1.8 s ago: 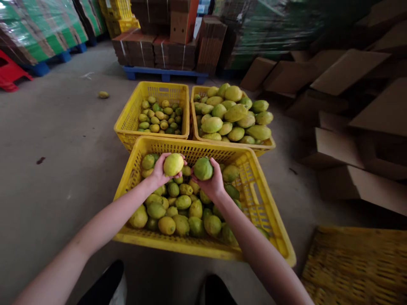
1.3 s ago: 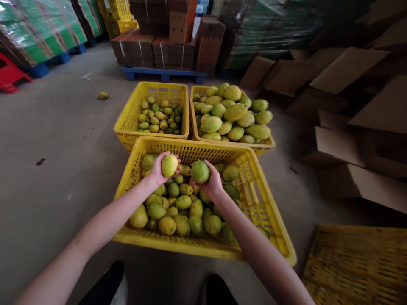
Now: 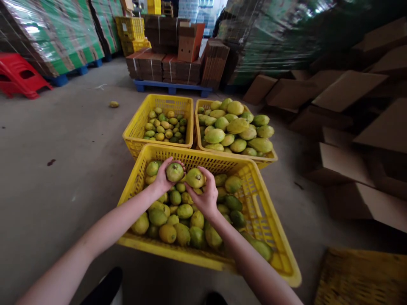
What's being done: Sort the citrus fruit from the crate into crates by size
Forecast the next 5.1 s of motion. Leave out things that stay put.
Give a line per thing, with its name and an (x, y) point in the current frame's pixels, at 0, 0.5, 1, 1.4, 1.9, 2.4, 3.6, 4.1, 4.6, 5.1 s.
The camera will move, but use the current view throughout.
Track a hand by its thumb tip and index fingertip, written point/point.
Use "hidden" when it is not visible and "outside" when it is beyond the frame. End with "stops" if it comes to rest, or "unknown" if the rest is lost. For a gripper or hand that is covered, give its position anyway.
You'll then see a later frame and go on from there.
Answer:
yellow lemon: (195, 178) (193, 175) (198, 170) (206, 178) (203, 176) (201, 177) (207, 187) (205, 175) (213, 169) (204, 168)
large green lemon: (175, 173) (175, 173) (177, 170) (179, 164) (177, 165) (178, 163) (175, 178) (176, 168) (181, 161) (181, 161)
left hand: (173, 158)/(177, 161) (171, 158)/(179, 160) (170, 160)/(177, 160) (173, 156)/(185, 161) (171, 158)/(180, 158) (171, 155)/(177, 154) (178, 163)/(182, 172) (171, 163)/(179, 161) (178, 157)/(182, 156) (180, 163)/(177, 155)
right hand: (185, 183)/(196, 169) (186, 183)/(196, 166) (202, 174)/(204, 169) (208, 166)/(205, 169) (210, 164)/(200, 168) (207, 166)/(202, 168) (210, 170)/(202, 179) (207, 171)/(204, 170) (203, 170)/(216, 168) (203, 175)/(211, 167)

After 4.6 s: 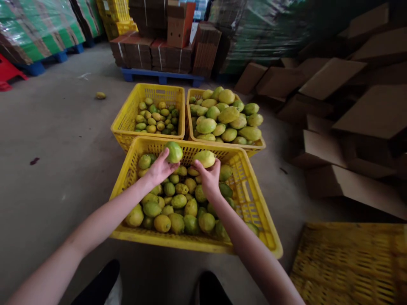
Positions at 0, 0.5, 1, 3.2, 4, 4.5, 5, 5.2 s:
yellow lemon: (204, 158) (195, 158) (199, 167) hidden hidden hidden hidden hidden
large green lemon: (173, 152) (172, 152) (168, 156) (183, 148) (196, 101) stops
left hand: (169, 148)/(174, 147) (171, 154)/(168, 147) (161, 148)/(171, 146) (172, 146)/(175, 145) (153, 161)/(157, 159) (154, 160)/(153, 159) (147, 171)/(144, 167) (148, 182)/(145, 178)
right hand: (195, 160)/(208, 158) (195, 165)/(203, 157) (204, 156)/(196, 160) (176, 154)/(182, 148) (189, 102)/(193, 95) (187, 171)/(183, 165) (174, 177)/(176, 166) (183, 179)/(189, 169)

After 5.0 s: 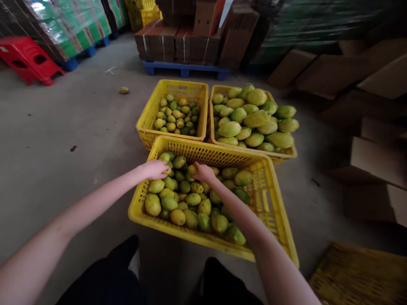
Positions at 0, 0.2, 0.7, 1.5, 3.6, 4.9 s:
small green lemon: hidden hidden (167, 194) (191, 158) (191, 169) (186, 180)
large yellow-green lemon: hidden (208, 175) (217, 185) (212, 171) hidden (195, 167)
left hand: (168, 170)/(165, 166) (168, 180)/(165, 177) (169, 212)/(174, 203) (191, 152)/(190, 158) (193, 159)/(194, 163) unknown
right hand: (191, 177)/(194, 166) (201, 181)/(207, 171) (209, 192)/(217, 183) (215, 164)/(210, 169) unknown

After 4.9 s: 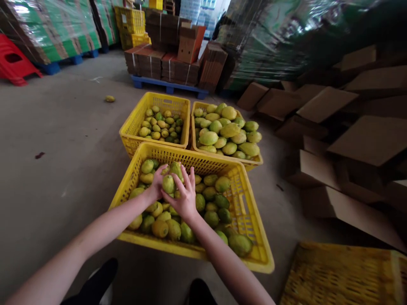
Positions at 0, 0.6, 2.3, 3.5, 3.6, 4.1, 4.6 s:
small green lemon: (168, 184) (183, 177) hidden (189, 183) (189, 183) (187, 183) (185, 183)
large yellow-green lemon: (177, 171) (167, 176) (164, 171) stops
right hand: (166, 188)/(171, 174) (176, 183)/(182, 169) unknown

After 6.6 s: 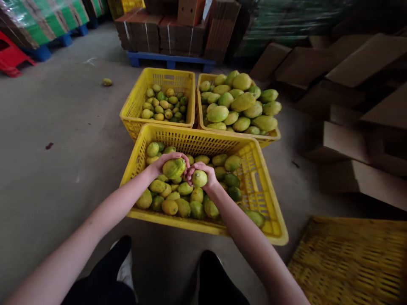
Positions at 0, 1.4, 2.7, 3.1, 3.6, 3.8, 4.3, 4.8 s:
small green lemon: (199, 178) hidden (174, 153) (173, 153) (174, 152) (171, 150) (172, 150) (182, 145)
large yellow-green lemon: (174, 168) (180, 162) (188, 158) (199, 157) (199, 159) (200, 162) (203, 161) (204, 153)
left hand: (178, 154)/(188, 153) (179, 150)/(188, 145) (175, 137)/(175, 143) (174, 142)/(175, 144) (171, 142)/(180, 143) (171, 142)/(175, 144) (169, 147)/(177, 146) (185, 150)/(180, 138)
right hand: (191, 164)/(190, 174) (181, 159)/(186, 146) (183, 165)/(190, 149) (201, 150)/(199, 152) (206, 148)/(197, 151) (205, 149)/(199, 152) (203, 156)/(198, 154) (196, 156)/(207, 145)

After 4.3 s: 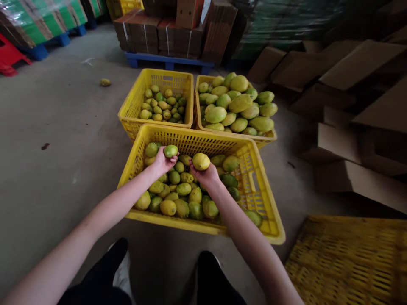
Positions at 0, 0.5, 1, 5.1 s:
small green lemon: (170, 151) (181, 145) (177, 153) hidden
large yellow-green lemon: (201, 161) (202, 153) (205, 155) hidden
left hand: (168, 147)/(175, 146) (184, 151)/(178, 138) (174, 143)/(186, 140) unknown
right hand: (201, 156)/(197, 154) (194, 156)/(205, 145) (213, 148)/(205, 148) (210, 132)/(217, 131)

